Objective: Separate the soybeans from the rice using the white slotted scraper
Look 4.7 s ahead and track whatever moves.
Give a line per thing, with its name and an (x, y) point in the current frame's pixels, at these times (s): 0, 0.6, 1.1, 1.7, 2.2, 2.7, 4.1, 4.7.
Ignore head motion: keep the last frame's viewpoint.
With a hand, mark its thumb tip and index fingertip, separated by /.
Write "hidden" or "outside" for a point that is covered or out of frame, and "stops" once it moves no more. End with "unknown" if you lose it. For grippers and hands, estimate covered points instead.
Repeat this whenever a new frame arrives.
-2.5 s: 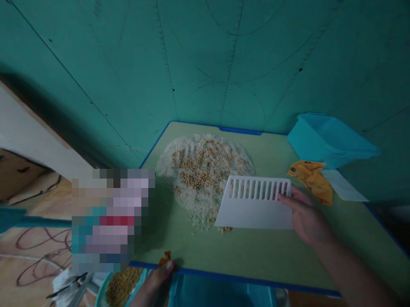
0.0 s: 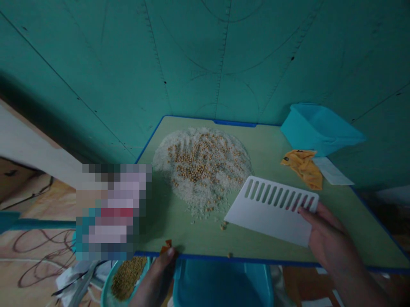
white slotted scraper: (275, 211) (267, 215) (270, 212) (261, 221) (261, 214) (275, 220) (258, 237) (261, 188)
right hand: (296, 204)/(295, 196) (290, 208)/(287, 201) (292, 206)/(289, 197) (284, 210)/(280, 205) (285, 207)/(281, 198) (299, 212)/(296, 205) (284, 225)/(279, 216) (280, 183)/(280, 173)

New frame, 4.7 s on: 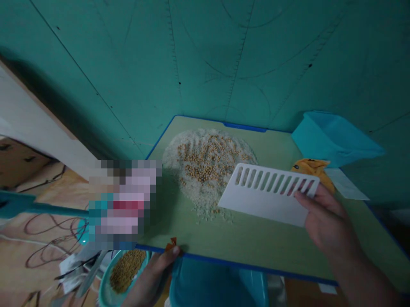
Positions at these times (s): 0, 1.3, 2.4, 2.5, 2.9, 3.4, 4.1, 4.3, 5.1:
white slotted scraper: (271, 194) (249, 206) (256, 195) (260, 192) (253, 200) (249, 204) (248, 209) (248, 210) (255, 238)
right hand: (292, 191)/(292, 181) (272, 197)/(269, 191) (278, 190)/(278, 184) (279, 190)/(280, 183) (274, 194)/(274, 188) (272, 197)/(270, 190) (270, 200)/(266, 193) (270, 201)/(267, 195) (281, 229)/(276, 219)

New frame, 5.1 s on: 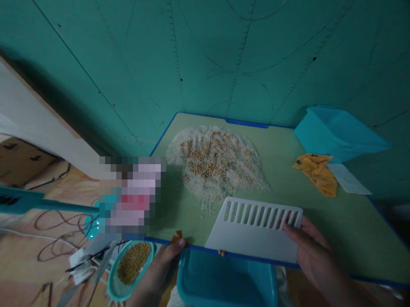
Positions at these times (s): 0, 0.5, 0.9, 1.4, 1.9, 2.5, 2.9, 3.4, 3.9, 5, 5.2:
white slotted scraper: (258, 230) (274, 210) (269, 181) (269, 185) (270, 186) (261, 184) (257, 188) (253, 198) (253, 220) (241, 212) (256, 183)
blue rectangular plastic bin: (227, 281) (227, 277) (223, 268) (227, 269) (229, 274) (229, 277) (229, 276) (229, 278) hidden (229, 282) (227, 281)
right hand: (283, 221)/(277, 212) (297, 204)/(295, 198) (291, 175)/(293, 169) (291, 178)/(292, 174) (290, 180)/(290, 174) (281, 180)/(280, 173) (278, 183)/(277, 177) (275, 188)/(271, 182) (277, 209)/(272, 204) (265, 214)/(261, 207) (280, 185)/(279, 177)

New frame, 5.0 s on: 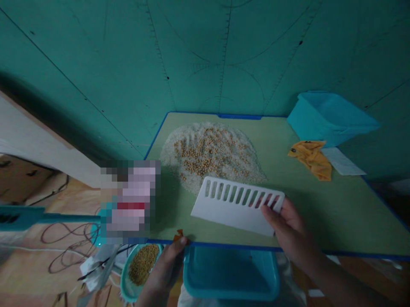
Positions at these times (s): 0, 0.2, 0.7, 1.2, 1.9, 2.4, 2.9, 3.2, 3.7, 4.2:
white slotted scraper: (238, 206) (250, 176) (286, 168) (280, 181) (299, 205) (296, 225) (263, 186) (226, 178) (209, 185) (199, 208)
blue rectangular plastic bin: (231, 273) (230, 272) (229, 270) (230, 272) (235, 274) (246, 271) (234, 268) (224, 267) (211, 270) (205, 270)
left hand: (186, 237)/(188, 230) (186, 236)/(187, 232) (186, 236)/(186, 232) (187, 237)/(185, 239) (187, 235)/(185, 235) (199, 235)/(203, 235) (195, 235)/(195, 231) (182, 233)/(182, 229) (161, 238)/(169, 234) (159, 236)/(166, 230)
right hand: (261, 205)/(257, 199) (273, 175)/(273, 168) (305, 166)/(307, 157) (302, 179)/(302, 169) (325, 204)/(320, 192) (328, 221)/(315, 210) (287, 182)/(282, 172) (245, 173)/(242, 168) (226, 172)/(223, 169) (218, 194)/(216, 190)

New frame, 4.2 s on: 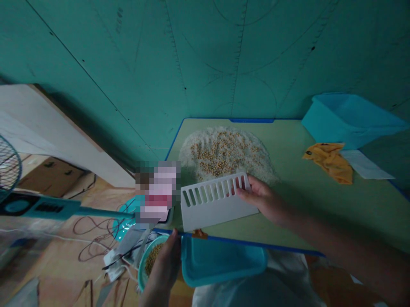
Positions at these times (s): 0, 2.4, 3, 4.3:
white slotted scraper: (217, 203) (293, 177) (294, 178) (289, 182)
blue rectangular plastic bin: (222, 261) (266, 259) (267, 265) (263, 257)
left hand: (180, 227)/(186, 222) (218, 226)/(217, 229) stops
right hand: (234, 191)/(232, 187) (317, 171)/(312, 165) (316, 173)/(313, 165) (312, 173)/(306, 171)

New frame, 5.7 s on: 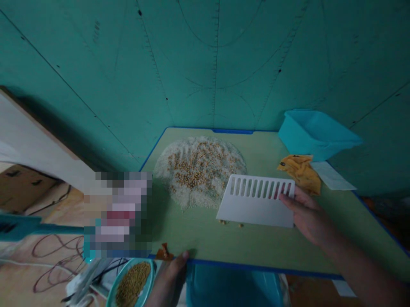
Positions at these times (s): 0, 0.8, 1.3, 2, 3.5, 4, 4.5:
white slotted scraper: (259, 201) (263, 214) (316, 233) (281, 225) (274, 199) (243, 156) (198, 152)
blue rectangular plastic bin: (234, 287) (225, 287) (234, 294) (233, 292) (229, 300) (221, 295) (208, 294)
left hand: (187, 248)/(189, 240) (189, 252)/(199, 246) (192, 249)/(194, 251) (192, 250)/(196, 250) (193, 253)/(197, 242) (187, 254)/(192, 241) (174, 252)/(178, 244)
right hand: (278, 193)/(274, 188) (283, 206)/(279, 200) (335, 239)/(334, 223) (301, 227)/(302, 214) (290, 202)/(296, 192) (258, 155)/(262, 149) (211, 145)/(212, 141)

